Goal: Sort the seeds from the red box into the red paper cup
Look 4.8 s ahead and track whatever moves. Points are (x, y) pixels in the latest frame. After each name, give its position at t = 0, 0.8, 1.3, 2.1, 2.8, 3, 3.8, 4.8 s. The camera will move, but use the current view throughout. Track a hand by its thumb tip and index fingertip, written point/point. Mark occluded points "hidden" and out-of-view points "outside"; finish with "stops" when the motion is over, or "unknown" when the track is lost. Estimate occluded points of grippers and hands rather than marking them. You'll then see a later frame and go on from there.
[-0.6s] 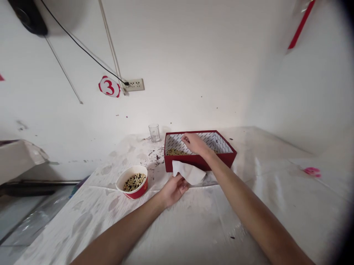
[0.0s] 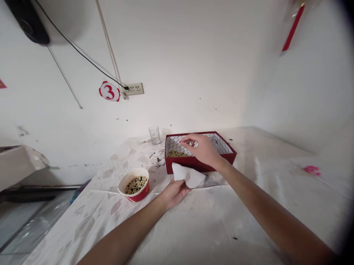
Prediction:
white tissue: (188, 175) (189, 178) (187, 183) (189, 179) (190, 178) (188, 179) (191, 181) (190, 178)
small seed: (180, 142) (197, 175) (195, 180) (196, 178) (196, 176) stops
left hand: (189, 179)/(187, 171) (195, 182)/(193, 177) (193, 185)/(190, 184) (195, 183)/(194, 181) (195, 182)/(195, 177) (194, 183)/(195, 180) (194, 182)/(194, 179) (195, 181)/(196, 176)
right hand: (183, 143)/(181, 143) (201, 180)/(197, 177) (200, 186)/(195, 182) (202, 182)/(197, 178) (201, 179)/(197, 176) (200, 181)/(196, 177) (200, 181)/(196, 177) (200, 179)/(194, 174)

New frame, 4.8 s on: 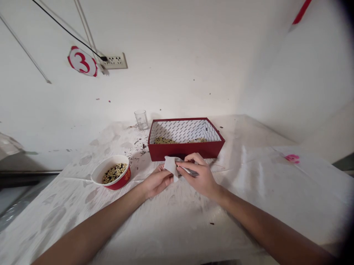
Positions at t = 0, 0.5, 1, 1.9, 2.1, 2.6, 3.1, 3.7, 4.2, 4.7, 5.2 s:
right hand: (182, 168)/(176, 163) (183, 165)/(177, 162) (185, 165)/(181, 165) (182, 168)/(178, 167) (179, 173)/(176, 170) (182, 169)/(177, 167) (181, 174)/(177, 169) (185, 165)/(181, 163) (184, 170)/(180, 170) (183, 167)/(178, 167) (181, 171)/(177, 168)

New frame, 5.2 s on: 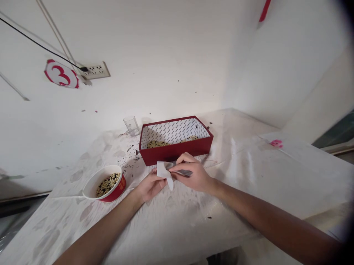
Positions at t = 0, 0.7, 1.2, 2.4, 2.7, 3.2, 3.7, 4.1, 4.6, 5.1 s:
white tissue: (165, 172) (167, 170) (167, 172) (166, 165) (164, 167) (173, 172) stops
left hand: (168, 176)/(167, 171) (170, 175)/(170, 170) (168, 174)/(170, 170) (158, 168)/(164, 165) (166, 169)/(167, 170) (170, 176)/(174, 177) (173, 177)/(176, 178) (172, 175)/(173, 173) (172, 177)/(172, 174) (172, 177)/(170, 170)
right hand: (174, 172)/(169, 170) (174, 170)/(170, 170) (175, 170)/(170, 168) (98, 181)/(109, 177) (139, 133)/(144, 134) (175, 146)/(173, 142) (178, 151)/(175, 150) (178, 149)/(175, 149) (180, 150)/(179, 150) (180, 150)/(180, 151)

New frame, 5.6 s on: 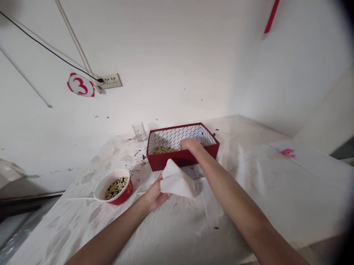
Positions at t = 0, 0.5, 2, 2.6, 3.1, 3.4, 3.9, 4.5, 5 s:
left hand: (173, 179)/(173, 174) (168, 171)/(176, 168) (178, 182)/(178, 180) (180, 188)/(178, 186) (179, 181)/(180, 187) (178, 179)/(181, 186) (179, 181)/(181, 184) (177, 184)/(170, 174) (178, 183)/(174, 178)
right hand: (185, 155)/(184, 154) (168, 133)/(160, 133) (185, 180)/(180, 175) (185, 181)/(181, 179) (187, 179)/(180, 178) (184, 179)/(179, 177) (184, 177)/(180, 174) (185, 174)/(182, 172) (184, 179)/(180, 177)

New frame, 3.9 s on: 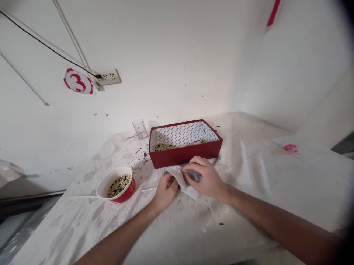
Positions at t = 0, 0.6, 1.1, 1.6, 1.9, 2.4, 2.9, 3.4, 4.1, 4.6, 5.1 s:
white tissue: (182, 181) (178, 179) (176, 179) (176, 180) (176, 179) (177, 181) (176, 181) (174, 175) (175, 174) (178, 177) (179, 179)
left hand: (183, 177)/(185, 181) (180, 181)/(173, 170) (182, 180)/(177, 175) (180, 179)/(176, 176) (181, 178)/(179, 174) (183, 183)/(177, 176) (182, 188)/(176, 174) (177, 168)/(181, 165) (178, 174)/(176, 173) (181, 176)/(181, 172) (182, 179)/(179, 181)

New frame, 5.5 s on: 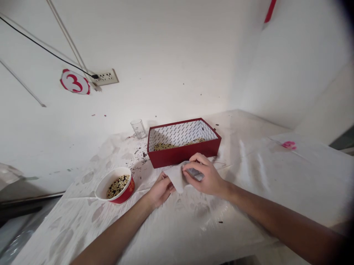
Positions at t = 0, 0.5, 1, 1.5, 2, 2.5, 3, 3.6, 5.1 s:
left hand: (180, 176)/(175, 179) (182, 180)/(179, 178) (182, 176)/(177, 183) (181, 175)/(176, 180) (182, 178)/(177, 181) (181, 179)/(176, 180) (182, 179)/(178, 180) (183, 180)/(179, 179) (179, 173)/(181, 174)

